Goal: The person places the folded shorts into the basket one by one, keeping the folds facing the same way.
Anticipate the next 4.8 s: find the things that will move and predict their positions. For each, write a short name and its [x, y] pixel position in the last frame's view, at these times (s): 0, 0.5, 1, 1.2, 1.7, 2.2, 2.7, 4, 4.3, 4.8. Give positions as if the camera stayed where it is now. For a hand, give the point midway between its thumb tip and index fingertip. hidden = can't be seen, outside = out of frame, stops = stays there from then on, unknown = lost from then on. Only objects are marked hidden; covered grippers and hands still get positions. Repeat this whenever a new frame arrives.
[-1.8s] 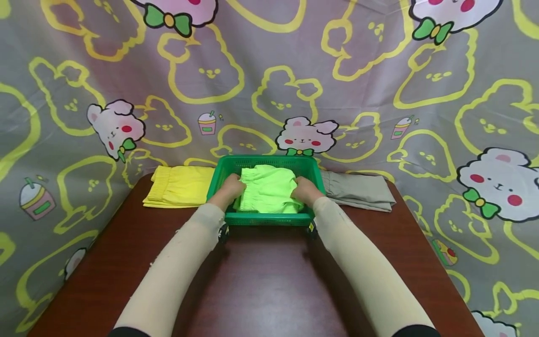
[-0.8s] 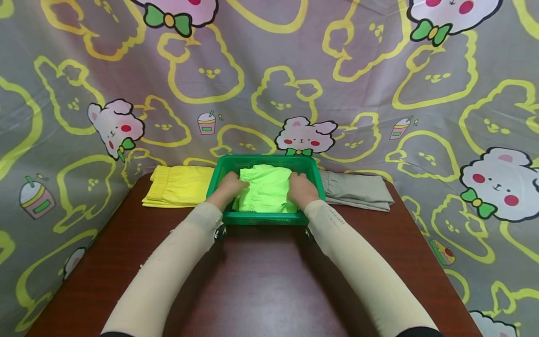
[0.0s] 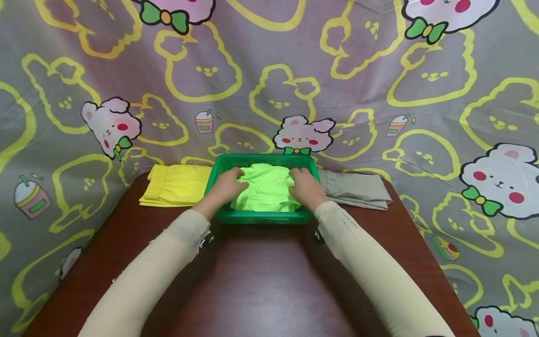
left hand: [246, 178] [257, 185] [270, 194] [278, 201] [293, 212] [306, 224] [314, 235] [333, 246] [336, 248] [341, 251]
right hand: [290, 180] [289, 177] [300, 178] [305, 179] [322, 178] [334, 180] [342, 181] [351, 194] [352, 196] [353, 200]

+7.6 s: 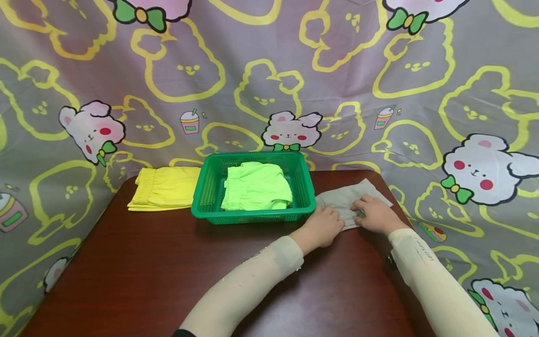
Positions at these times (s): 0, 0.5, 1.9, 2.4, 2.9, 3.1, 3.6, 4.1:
gray folded shorts: [349, 204] [349, 208] [343, 220] [333, 227] [323, 232] [321, 234] [315, 237] [306, 240]
left hand: [337, 230] [336, 238] [331, 258] [323, 260] [309, 261] [304, 261] [297, 262] [286, 260]
right hand: [354, 216] [356, 219] [352, 230] [341, 235] [332, 242] [330, 243] [323, 249] [315, 251]

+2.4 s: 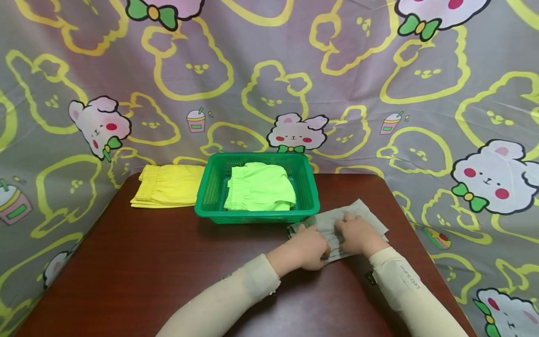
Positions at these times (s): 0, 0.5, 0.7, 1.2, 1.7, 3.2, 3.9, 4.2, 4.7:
gray folded shorts: [336, 231] [326, 236] [324, 237] [317, 241] [308, 243] [285, 247] [277, 248] [272, 249] [263, 250]
left hand: [325, 264] [311, 264] [306, 264] [299, 265] [288, 263] [261, 264] [250, 261] [246, 261] [235, 260]
right hand: [344, 240] [335, 246] [332, 247] [325, 253] [317, 255] [295, 259] [285, 258] [280, 258] [274, 261]

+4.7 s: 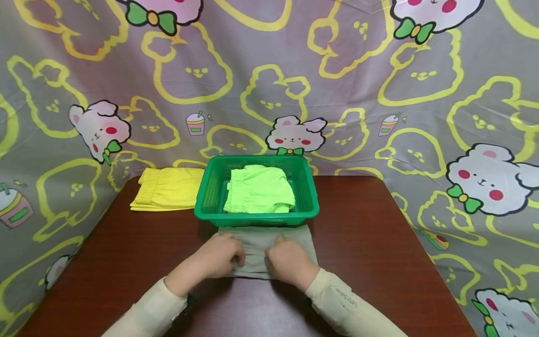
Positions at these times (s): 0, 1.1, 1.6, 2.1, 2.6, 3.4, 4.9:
left hand: [235, 263] [246, 253] [246, 253] [238, 238] [218, 245] [220, 238] [221, 239]
right hand: [274, 263] [272, 261] [272, 261] [276, 258] [290, 248] [306, 248] [303, 247]

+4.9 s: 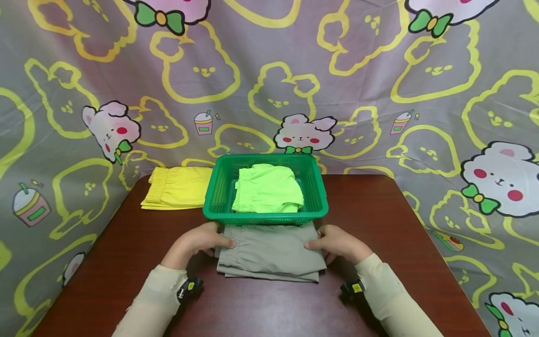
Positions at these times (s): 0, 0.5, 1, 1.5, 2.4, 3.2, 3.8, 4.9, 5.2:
gray folded shorts: [270, 251] [271, 251] [270, 252] [271, 253] [273, 251] [272, 244] [271, 236] [270, 217] [270, 210]
left hand: [230, 238] [232, 241] [233, 241] [230, 245] [229, 247] [226, 238] [226, 227] [224, 208] [222, 202]
right hand: [311, 248] [306, 245] [306, 247] [308, 248] [312, 244] [312, 233] [314, 225] [314, 208] [315, 201]

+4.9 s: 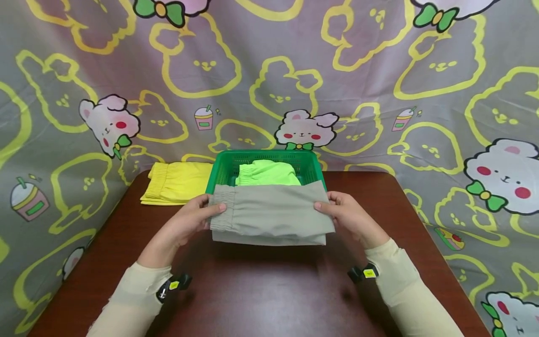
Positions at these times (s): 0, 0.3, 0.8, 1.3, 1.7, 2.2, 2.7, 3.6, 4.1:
gray folded shorts: [270, 213] [270, 206] [270, 195] [270, 186] [269, 180] [269, 175] [270, 176] [269, 178] [268, 181]
left hand: [224, 204] [222, 198] [224, 186] [225, 176] [225, 169] [227, 166] [230, 167] [232, 169] [232, 174]
right hand: [315, 204] [316, 198] [315, 187] [313, 180] [311, 175] stops

